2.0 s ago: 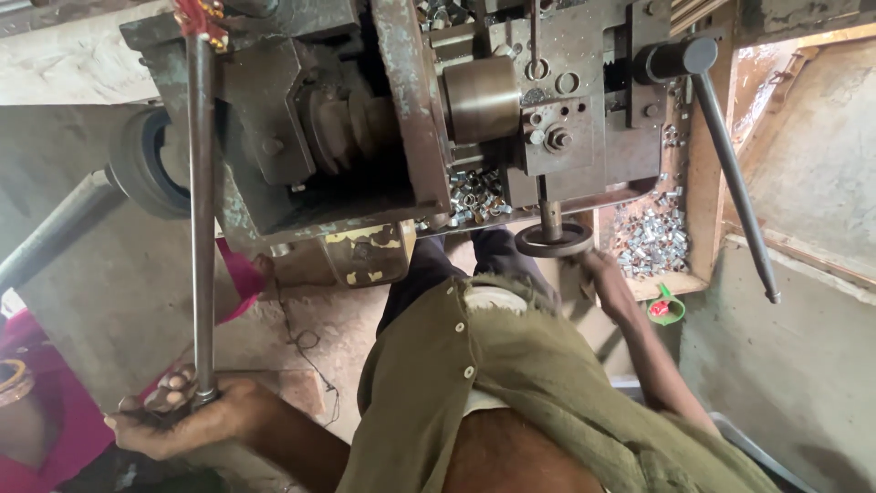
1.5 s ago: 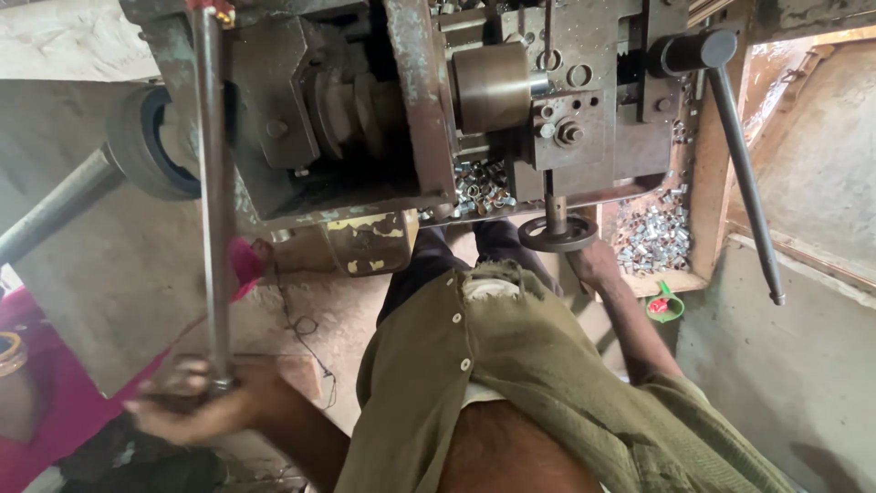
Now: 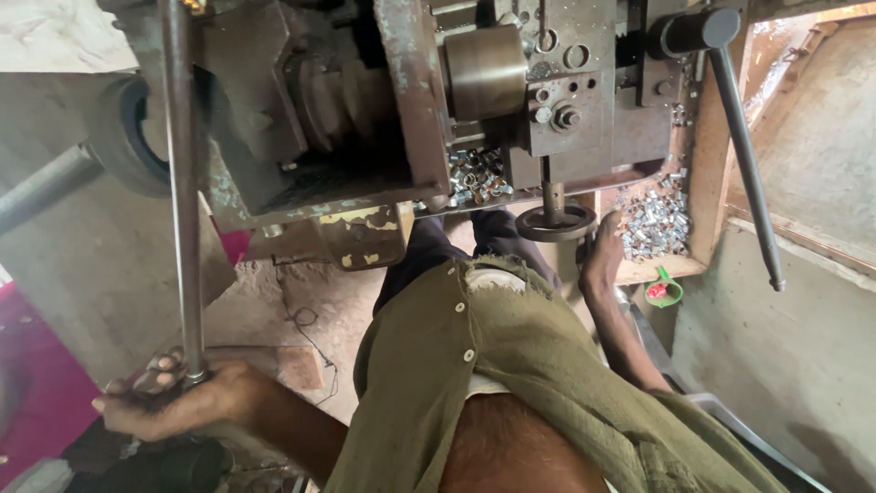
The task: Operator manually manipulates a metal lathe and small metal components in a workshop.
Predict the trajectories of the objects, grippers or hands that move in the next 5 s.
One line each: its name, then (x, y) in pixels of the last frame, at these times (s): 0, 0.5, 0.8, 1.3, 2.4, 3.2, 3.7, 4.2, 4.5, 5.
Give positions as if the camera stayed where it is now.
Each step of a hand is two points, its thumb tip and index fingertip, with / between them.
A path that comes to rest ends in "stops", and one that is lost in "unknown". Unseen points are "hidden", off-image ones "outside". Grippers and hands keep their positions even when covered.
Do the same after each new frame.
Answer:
long steel lathe lever: (185, 192) (206, 195) (215, 186) (203, 188) (193, 186) (204, 187) (196, 191) stops
left hand: (112, 413)/(121, 380) (173, 366)/(117, 394) (181, 357)/(136, 388) (115, 401)/(123, 364) (137, 407)/(120, 376) (189, 348)/(136, 399) (117, 405)/(124, 373) (139, 400)/(119, 383) (159, 389)/(116, 389) (161, 390)/(121, 393)
right hand: (613, 217)/(584, 246) (571, 258)/(557, 262) (564, 236)/(565, 231) (571, 245)/(568, 233) (597, 217)/(578, 235) (565, 230)/(553, 221) (572, 231)/(564, 218) (628, 214)/(594, 241) (630, 208)/(602, 240) (546, 226)/(541, 218)

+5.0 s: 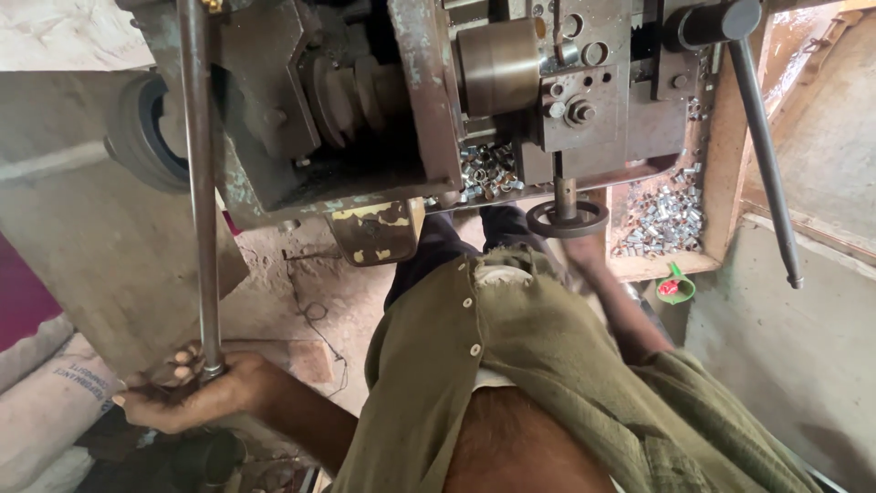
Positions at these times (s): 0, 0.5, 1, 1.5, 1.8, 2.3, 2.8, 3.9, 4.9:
long steel lathe lever: (204, 189) (222, 190) (202, 197) (212, 201) (212, 200) (210, 189) (215, 189) (214, 198) (210, 192)
left hand: (173, 388)/(135, 390) (205, 369)/(156, 400) (145, 406)/(133, 385) (175, 389)/(142, 391) (165, 399)/(154, 385) (185, 359)/(135, 387) (193, 349)/(148, 393) (186, 372)/(145, 396) (182, 362)/(145, 396)
right hand: (553, 227)/(548, 219) (572, 227)/(574, 218) (574, 232)/(569, 221) (633, 215)/(593, 225) (640, 209)/(614, 244) (538, 229)/(538, 229) (545, 234)/(538, 234) (635, 213)/(596, 220) (597, 229)/(583, 229)

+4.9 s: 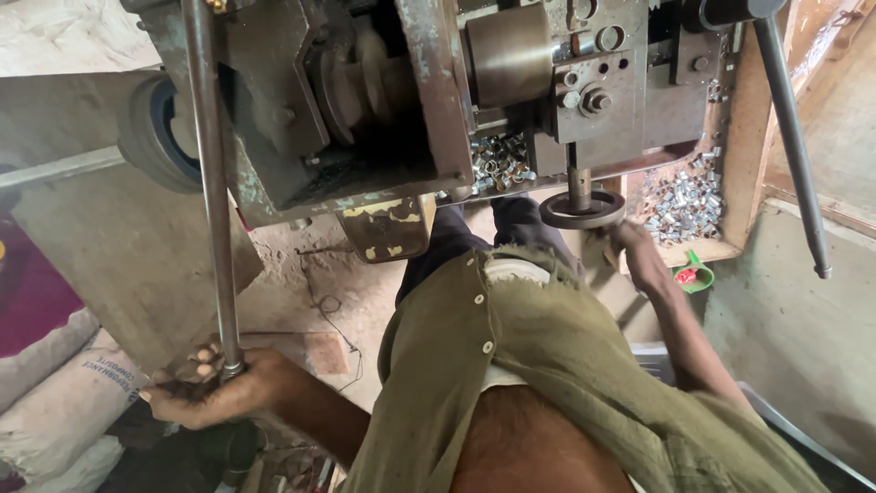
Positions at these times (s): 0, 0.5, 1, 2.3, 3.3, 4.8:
long steel lathe lever: (215, 188) (221, 186) (212, 188) (220, 191) (217, 188) (238, 185)
left hand: (191, 357)/(155, 391) (217, 344)/(162, 392) (188, 363)/(147, 389) (203, 382)/(163, 386) (197, 394)/(158, 380) (235, 342)/(190, 395)
right hand: (606, 222)/(592, 223) (563, 224)/(559, 213) (555, 230)/(553, 227) (605, 231)/(592, 224) (564, 230)/(558, 232) (582, 217)/(577, 213)

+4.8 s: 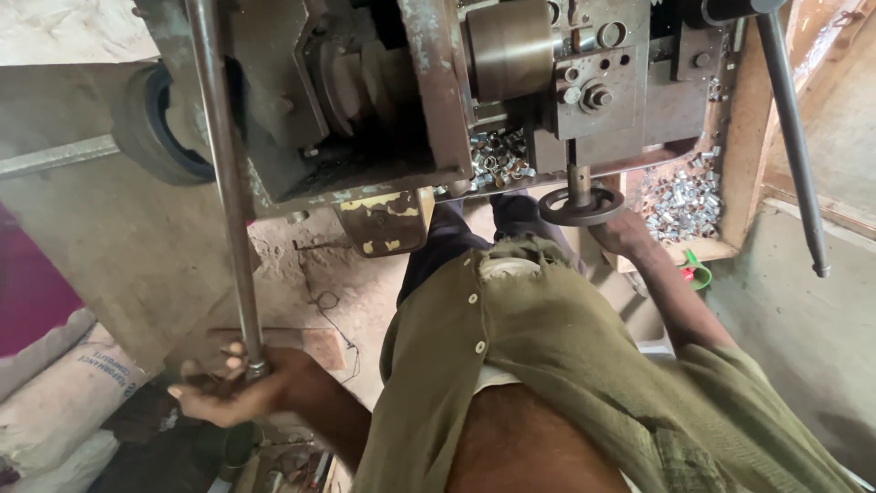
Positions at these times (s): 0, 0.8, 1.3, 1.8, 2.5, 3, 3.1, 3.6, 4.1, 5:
left hand: (229, 343)/(183, 397) (190, 360)/(152, 392) (187, 391)/(163, 377) (187, 396)/(168, 374) (184, 383)/(182, 369) (206, 373)/(179, 379) (199, 383)/(180, 382) (222, 384)/(215, 376) (231, 348)/(179, 396) (205, 357)/(164, 392)
right hand: (577, 215)/(572, 211) (577, 228)/(566, 234) (658, 200)/(621, 226) (546, 216)/(548, 224) (556, 220)/(551, 213) (546, 222)/(545, 218) (547, 222)/(547, 219) (565, 211)/(568, 200) (550, 217)/(546, 207) (615, 216)/(592, 236)

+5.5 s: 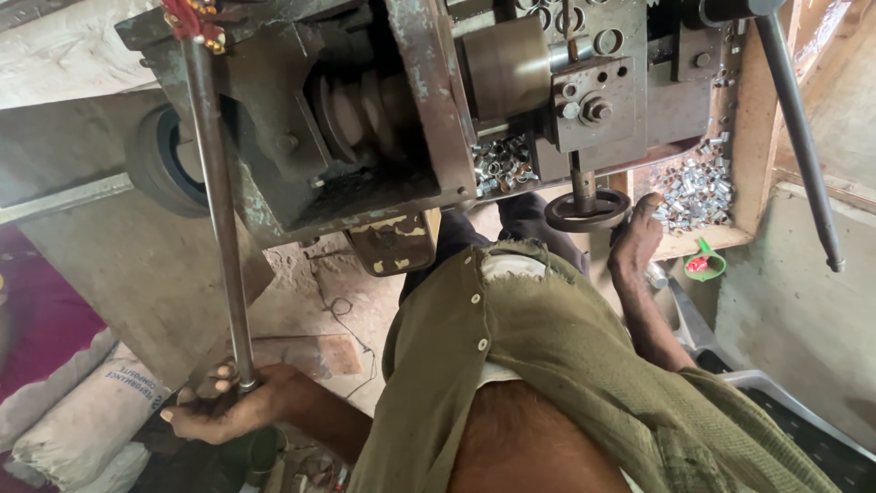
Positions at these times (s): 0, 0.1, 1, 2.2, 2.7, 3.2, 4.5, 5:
left hand: (207, 378)/(169, 413) (208, 375)/(169, 412) (193, 393)/(154, 405) (209, 378)/(166, 421) stops
right hand: (660, 199)/(627, 236) (659, 198)/(628, 235) (568, 241)/(558, 247) (559, 247)/(556, 237) (664, 208)/(628, 241) (663, 199)/(634, 234) (540, 228)/(544, 220) (559, 240)/(557, 234)

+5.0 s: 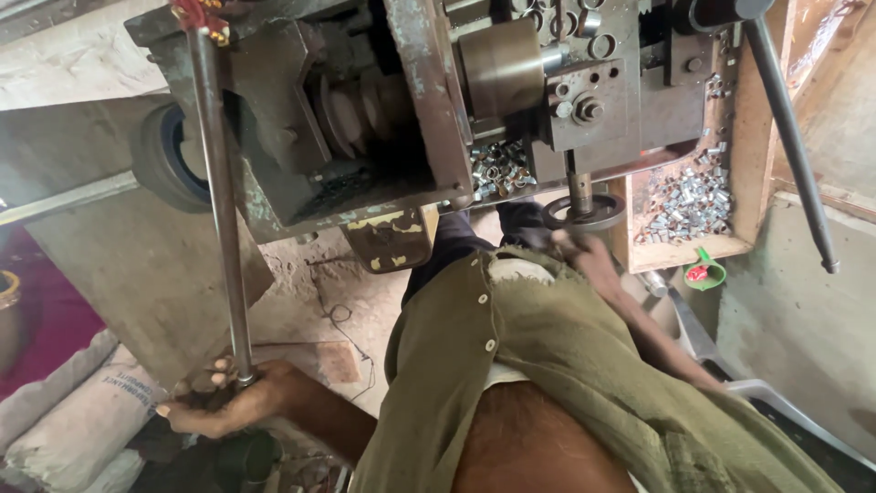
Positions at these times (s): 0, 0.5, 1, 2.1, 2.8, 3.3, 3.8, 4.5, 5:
long steel lathe lever: (224, 210) (228, 207) (222, 208) (212, 192) (226, 211) (224, 207) (218, 204) (235, 202) (221, 206)
left hand: (213, 365)/(166, 410) (212, 365)/(173, 404) (205, 369)/(164, 410) (204, 359)/(163, 408) (210, 376)/(170, 406) (183, 399)/(183, 390) (186, 404)/(177, 390) (211, 398)/(207, 383) (189, 401)/(167, 392)
right hand: (562, 237)/(559, 232) (662, 203)/(629, 238) (621, 205)/(594, 227) (556, 230)/(554, 219) (635, 211)/(600, 224) (659, 203)/(628, 235) (545, 220)/(549, 221) (575, 222)/(575, 217) (564, 224)/(564, 219)

